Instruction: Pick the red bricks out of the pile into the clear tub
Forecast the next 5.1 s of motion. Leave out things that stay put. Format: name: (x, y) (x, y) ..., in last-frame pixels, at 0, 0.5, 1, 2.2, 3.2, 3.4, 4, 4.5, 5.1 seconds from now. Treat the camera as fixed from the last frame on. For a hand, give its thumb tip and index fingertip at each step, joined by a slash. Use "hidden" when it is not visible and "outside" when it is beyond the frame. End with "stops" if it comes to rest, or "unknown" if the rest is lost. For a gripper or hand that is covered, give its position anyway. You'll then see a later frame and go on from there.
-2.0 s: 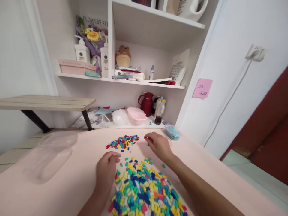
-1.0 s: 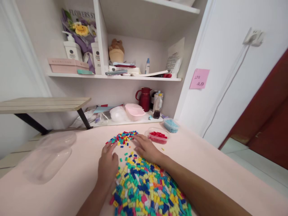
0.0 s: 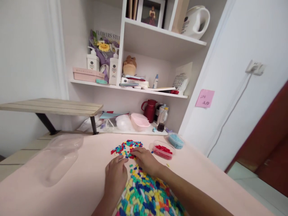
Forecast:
left hand: (121, 166)/(128, 161) (124, 172)/(134, 161) (125, 171)/(134, 163) (123, 171)/(131, 162) (124, 170)/(132, 163) stops
right hand: (137, 159)/(129, 154) (145, 161)/(137, 154) (145, 161)/(138, 157) (141, 166)/(133, 164) (145, 164)/(137, 153) (146, 162)/(138, 159) (145, 161)/(139, 157) (143, 162)/(139, 157) (145, 162)/(141, 161)

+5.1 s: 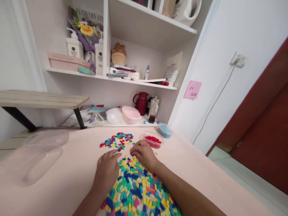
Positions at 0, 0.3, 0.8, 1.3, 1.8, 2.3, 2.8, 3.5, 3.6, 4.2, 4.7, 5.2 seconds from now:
small red brick: hidden hidden hidden hidden (129, 148) (128, 149) (146, 130) hidden hidden hidden hidden hidden
left hand: (114, 161)/(122, 155) (114, 160)/(122, 155) (114, 161)/(122, 154) (117, 163)/(127, 159) (114, 162)/(123, 159) (115, 162)/(124, 160) (108, 157)/(114, 155) (107, 157)/(113, 156) stops
right hand: (134, 152)/(130, 152) (137, 149)/(133, 149) (154, 136)/(151, 131) (136, 155)/(126, 148) (134, 152)/(128, 150) (135, 155)/(126, 152) (151, 138)/(144, 133) (128, 160)/(123, 146) (127, 158)/(121, 145) (134, 147)/(128, 146) (125, 148)/(122, 149) (126, 146)/(124, 146)

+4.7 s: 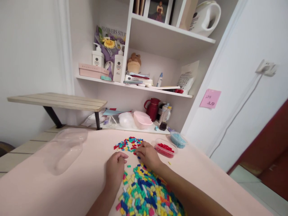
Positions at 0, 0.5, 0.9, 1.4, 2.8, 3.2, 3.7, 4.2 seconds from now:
small red brick: hidden hidden hidden hidden hidden hidden (139, 156) (153, 139)
right hand: (138, 152)/(135, 153) (139, 150)/(137, 150) (169, 140)/(165, 138) (139, 151)/(134, 146) (144, 155)/(138, 154) (142, 152)/(137, 147) (141, 158)/(139, 156) (155, 139)/(155, 140)

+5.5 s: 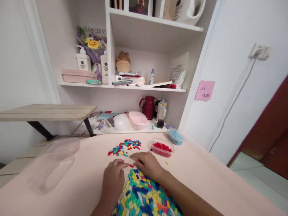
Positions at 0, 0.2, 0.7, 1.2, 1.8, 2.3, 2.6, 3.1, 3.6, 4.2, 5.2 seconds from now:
small red brick: (131, 166) (131, 166) (135, 159) hidden hidden hidden hidden hidden hidden hidden hidden
small red brick: hidden hidden hidden hidden hidden (138, 150) (138, 152) (139, 154) (139, 155) (143, 144) hidden
left hand: (119, 171)/(129, 166) (118, 168)/(126, 166) (115, 167)/(120, 165) (114, 166)/(118, 163) (114, 166)/(119, 165) (114, 167)/(119, 166) (114, 167)/(120, 167) stops
right hand: (136, 164)/(130, 159) (134, 164)/(127, 161) (137, 160)/(137, 160) (165, 135)/(162, 132) (141, 155)/(136, 149) (145, 152)/(138, 148) (138, 152)/(133, 149) (142, 152)/(138, 153) (141, 153)/(138, 156) (146, 145)/(144, 145) (137, 158)/(133, 153)

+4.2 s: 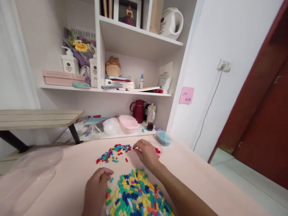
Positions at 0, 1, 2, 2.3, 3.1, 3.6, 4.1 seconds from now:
small red brick: (126, 160) hidden (129, 163) (131, 155) hidden hidden hidden
left hand: (105, 176)/(111, 174) (106, 177)/(112, 175) (106, 178)/(112, 175) (106, 177)/(112, 175) (105, 176)/(111, 174) (93, 179)/(95, 162) (93, 180)/(94, 162)
right hand: (137, 149)/(134, 149) (128, 163)/(123, 159) (131, 164)/(128, 164) (135, 155)/(133, 155) (134, 156)/(127, 154) (125, 161)/(118, 158) (98, 174)/(92, 166)

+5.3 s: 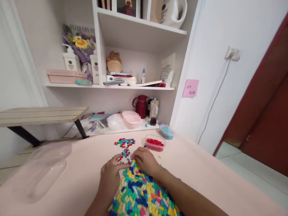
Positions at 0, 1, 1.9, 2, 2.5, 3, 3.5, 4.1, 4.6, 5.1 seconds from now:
small red brick: hidden hidden hidden hidden hidden hidden (135, 153) (143, 147) hidden hidden
small red brick: hidden hidden hidden hidden hidden hidden hidden hidden (135, 160) (152, 139)
left hand: (116, 171)/(128, 166) (113, 166)/(118, 163) stops
right hand: (137, 158)/(132, 160) (138, 158)/(135, 160) (142, 148)/(137, 149) (135, 156)/(131, 158) (135, 159)/(133, 161) (133, 162)/(128, 161) (136, 154)/(135, 154) (144, 146)/(144, 147) (139, 162)/(137, 162) (155, 139)/(153, 138)

